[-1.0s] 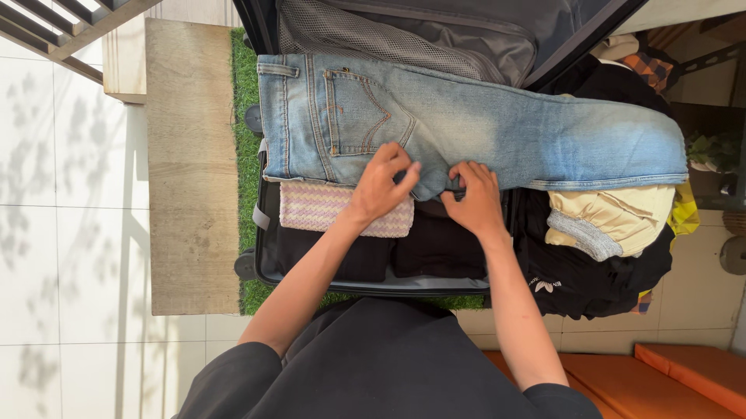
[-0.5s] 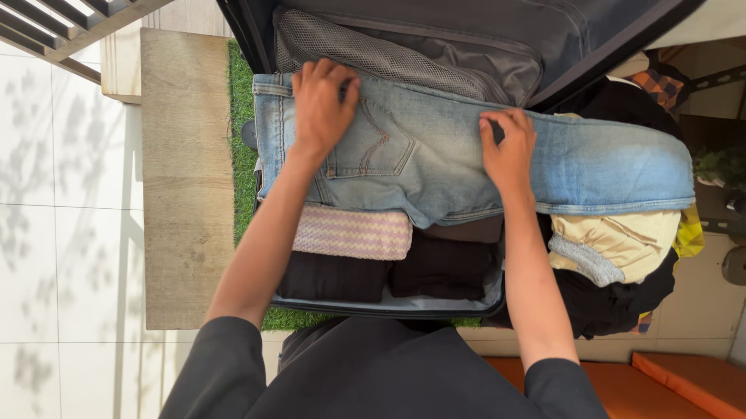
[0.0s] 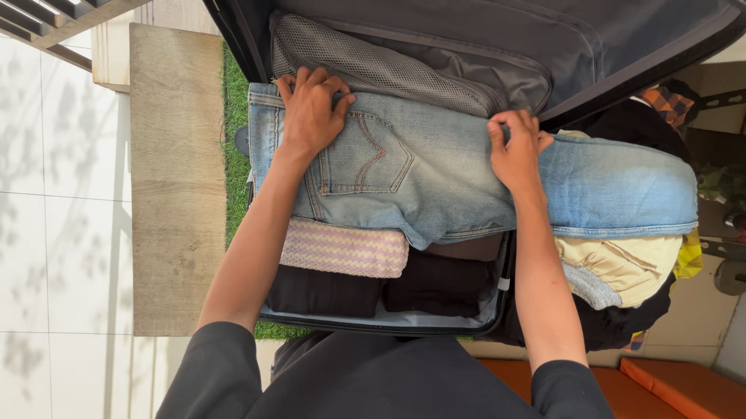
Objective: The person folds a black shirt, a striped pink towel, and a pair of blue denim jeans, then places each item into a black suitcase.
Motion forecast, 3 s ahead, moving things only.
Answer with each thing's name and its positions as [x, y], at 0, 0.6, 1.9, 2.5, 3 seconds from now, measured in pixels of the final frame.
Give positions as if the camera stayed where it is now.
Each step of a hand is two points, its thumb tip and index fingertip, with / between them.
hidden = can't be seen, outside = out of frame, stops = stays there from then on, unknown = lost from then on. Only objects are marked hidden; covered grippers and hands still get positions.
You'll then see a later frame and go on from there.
blue denim jeans: [469, 172] [479, 172] [450, 191] [454, 191] [454, 196]
left hand: [351, 99]/[345, 91] [408, 157]/[403, 135] [284, 183]/[246, 157] [279, 176]/[267, 162] [277, 181]/[261, 160]
right hand: [489, 126]/[491, 124] [426, 159]/[427, 136] [353, 223]/[374, 183] stops

